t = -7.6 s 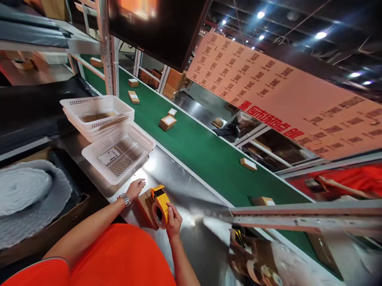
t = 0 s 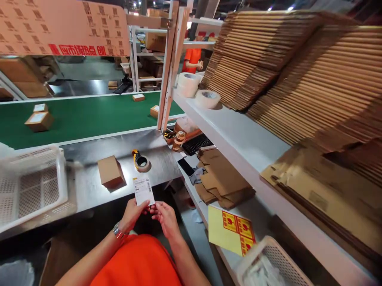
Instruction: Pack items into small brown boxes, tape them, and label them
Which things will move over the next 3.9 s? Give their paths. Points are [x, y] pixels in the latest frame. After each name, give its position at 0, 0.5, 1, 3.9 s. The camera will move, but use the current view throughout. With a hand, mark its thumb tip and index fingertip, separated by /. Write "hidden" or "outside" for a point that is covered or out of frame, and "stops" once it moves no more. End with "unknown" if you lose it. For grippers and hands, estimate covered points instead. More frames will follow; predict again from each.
white shipping label: [143, 191] [146, 195] [148, 194] [114, 169]
right hand: [156, 202]/[153, 204] [158, 206]/[155, 209] [155, 206]/[154, 209] [120, 169]/[123, 166]

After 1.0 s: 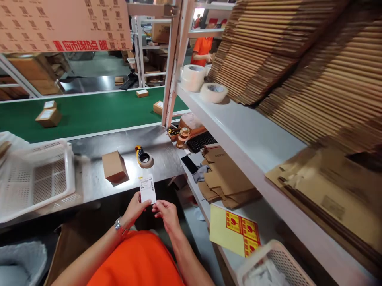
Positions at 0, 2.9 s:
white shipping label: [147, 189] [118, 164]
right hand: [154, 201]/[153, 204] [123, 164]/[126, 161]

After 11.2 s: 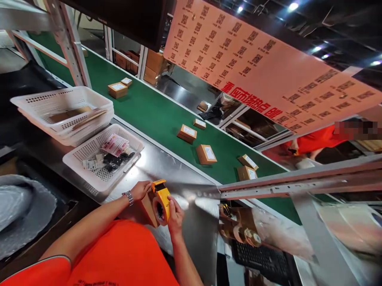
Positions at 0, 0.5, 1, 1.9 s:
yellow tape dispenser: [161, 202] [162, 204] [161, 208] [165, 219]
left hand: [154, 183]/[152, 190] [152, 176]/[151, 187] unknown
right hand: [177, 200]/[170, 198] [174, 204]/[167, 201] [159, 216]/[161, 203] [170, 234]/[168, 222]

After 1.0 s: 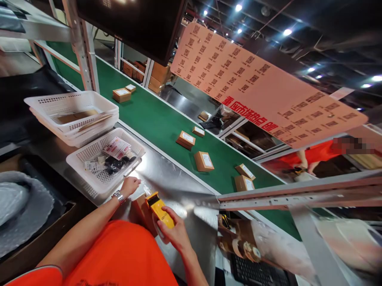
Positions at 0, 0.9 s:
yellow tape dispenser: [159, 214] [163, 226]
right hand: [157, 222]/[160, 209] [168, 242]/[166, 229]

